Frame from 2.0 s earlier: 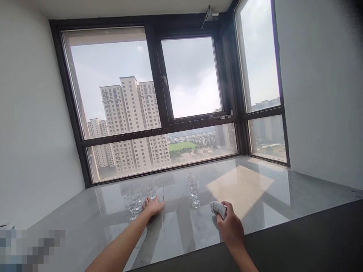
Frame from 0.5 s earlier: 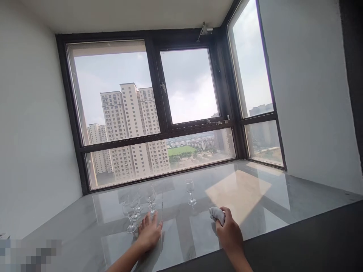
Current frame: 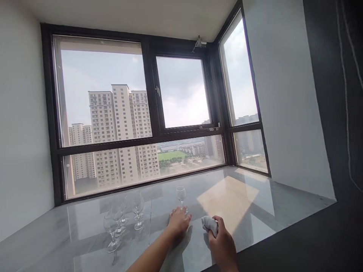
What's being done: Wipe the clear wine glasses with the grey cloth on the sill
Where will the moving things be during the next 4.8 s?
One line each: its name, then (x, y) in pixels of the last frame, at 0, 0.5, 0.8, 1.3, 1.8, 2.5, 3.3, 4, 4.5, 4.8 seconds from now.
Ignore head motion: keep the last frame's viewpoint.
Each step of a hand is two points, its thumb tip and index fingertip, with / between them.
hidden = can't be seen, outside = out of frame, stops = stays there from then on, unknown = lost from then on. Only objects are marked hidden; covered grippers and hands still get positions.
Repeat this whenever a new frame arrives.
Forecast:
grey cloth: (210, 224) (210, 225) (210, 226) (210, 226) (210, 226) (210, 226) (210, 224) (187, 222) (203, 214) (198, 218)
clear wine glass: (181, 198) (147, 219) (142, 218) (135, 224) (134, 224) (131, 230) (159, 214) (179, 212) (187, 220) (183, 213)
left hand: (190, 216)/(187, 207) (156, 247)/(155, 231) (151, 244)/(151, 229) (144, 248)/(142, 234) (141, 249)/(138, 236) (140, 248)/(140, 235) (162, 224)/(163, 220) (176, 219)/(179, 215) (180, 223)/(183, 222) (177, 218)/(181, 216)
right hand: (214, 229)/(211, 220) (213, 228)/(212, 221) (212, 228)/(212, 221) (213, 228)/(212, 221) (213, 229)/(212, 222) (213, 228)/(211, 220) (213, 228)/(211, 221) (197, 230)/(188, 216) (205, 218)/(206, 206) (201, 224)/(202, 207)

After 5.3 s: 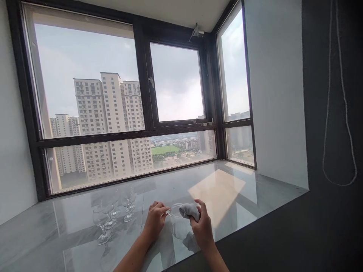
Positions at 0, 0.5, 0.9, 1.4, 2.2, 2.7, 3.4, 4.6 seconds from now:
grey cloth: (190, 212) (191, 216) (199, 214) (200, 215) (200, 215) (199, 217) (198, 218) (200, 210)
clear wine glass: (176, 212) (179, 215) (179, 210) (169, 204) (175, 190) stops
clear wine glass: (128, 208) (128, 208) (128, 208) (128, 208) (128, 208) (128, 208) (151, 204) (184, 223)
left hand: (166, 213)/(173, 209) (169, 216)/(175, 215) (171, 214)/(174, 216) (168, 208)/(168, 214) (176, 199)/(173, 197) (138, 204)/(129, 203) (154, 205)/(154, 199) (178, 223)/(175, 224)
right hand: (192, 215)/(193, 201) (195, 221)/(194, 205) (201, 218)/(202, 204) (202, 219)/(203, 207) (203, 220)/(202, 208) (202, 220)/(203, 209) (200, 222)/(200, 209) (201, 214)/(202, 203)

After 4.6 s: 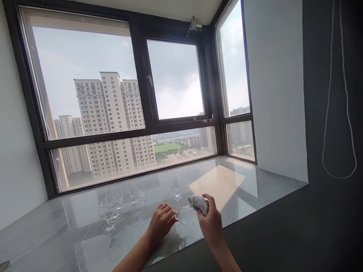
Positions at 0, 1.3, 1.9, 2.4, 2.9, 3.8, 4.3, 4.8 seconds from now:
grey cloth: (199, 203) (195, 210) (205, 204) (204, 205) (204, 206) (197, 210) (189, 213) (186, 211)
clear wine glass: (184, 216) (183, 213) (175, 209) (180, 194) (178, 192) stops
clear wine glass: (107, 218) (107, 218) (107, 218) (107, 218) (107, 218) (113, 211) (182, 204) (179, 212)
left hand: (178, 217)/(175, 217) (175, 216)/(176, 214) (175, 211)/(176, 211) (180, 202)/(181, 197) (176, 198)/(176, 196) (116, 219)/(116, 221) (176, 210)/(177, 207) (169, 219)/(175, 214)
right hand: (199, 207)/(201, 197) (197, 216)/(196, 201) (204, 205)/(210, 196) (204, 206)/(209, 197) (203, 207)/(208, 198) (197, 211)/(202, 201) (191, 220)/(192, 205) (191, 220)/(189, 201)

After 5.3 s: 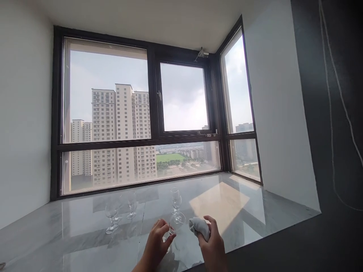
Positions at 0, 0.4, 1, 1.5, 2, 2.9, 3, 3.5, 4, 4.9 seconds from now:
grey cloth: (199, 227) (194, 228) (200, 229) (201, 231) (201, 233) (183, 242) (180, 241) (183, 243) (196, 230) (195, 235)
clear wine glass: (177, 223) (172, 230) (176, 225) (180, 219) stops
clear wine glass: (112, 218) (112, 218) (112, 218) (112, 218) (112, 218) (167, 234) (170, 240) (167, 224) (163, 208) (163, 204)
left hand: (174, 234)/(173, 235) (174, 232)/(172, 234) (172, 236)/(174, 229) (177, 250)/(183, 235) (136, 215)/(130, 209) (161, 245)/(163, 235) (164, 253)/(169, 240) (170, 234)/(167, 226) (167, 207)/(164, 205) (135, 209)/(124, 205)
right hand: (200, 231)/(202, 218) (193, 233)/(197, 218) (200, 232)/(203, 220) (201, 235)/(204, 223) (202, 237)/(204, 225) (185, 253)/(183, 227) (184, 255)/(180, 227) (187, 251)/(185, 226) (197, 239)/(197, 222) (196, 240)/(196, 224)

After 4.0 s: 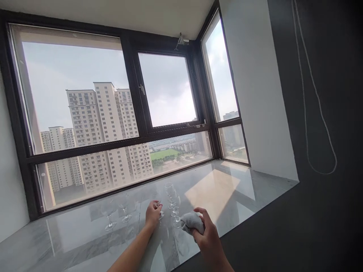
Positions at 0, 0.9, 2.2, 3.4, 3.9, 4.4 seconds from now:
grey cloth: (192, 222) (192, 227) (179, 234) (196, 218) stops
clear wine glass: (125, 210) (125, 208) (171, 231) (155, 215) (158, 211) (158, 211)
left hand: (163, 204)/(160, 203) (129, 212)/(117, 211) (167, 229)/(170, 232) (159, 215)/(155, 225) stops
right hand: (194, 231)/(193, 214) (193, 232)/(192, 216) (187, 245)/(179, 225) (200, 219)/(200, 211) stops

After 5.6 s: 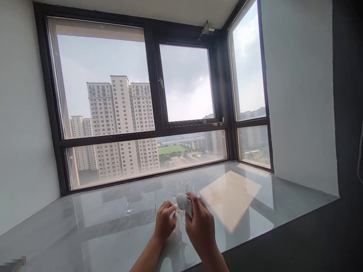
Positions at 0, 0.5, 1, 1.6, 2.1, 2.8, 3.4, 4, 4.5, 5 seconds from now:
grey cloth: (184, 203) (184, 211) (188, 214) (217, 214) (216, 215) (209, 212) (188, 215) (182, 217) (182, 221) (187, 219)
clear wine glass: (179, 204) (173, 217) (173, 202) (176, 206) stops
clear wine glass: (128, 202) (128, 202) (128, 202) (128, 202) (128, 202) (127, 200) (169, 208) (169, 213) (175, 218) (178, 215)
left hand: (174, 212)/(178, 216) (175, 212)/(177, 204) (175, 210)/(176, 217) (176, 212)/(176, 213) (164, 208)/(167, 204) (131, 202)/(132, 203) (162, 212)/(165, 209) (161, 214)/(165, 213) (166, 221)/(171, 221) (169, 218)/(172, 219)
right hand: (191, 213)/(185, 197) (190, 219)/(184, 203) (191, 220)/(189, 203) (216, 214)/(224, 207) (215, 214)/(222, 207) (210, 215)/(215, 206) (188, 219)/(192, 207) (185, 223)/(188, 208) (189, 230)/(185, 213) (191, 226)/(192, 210)

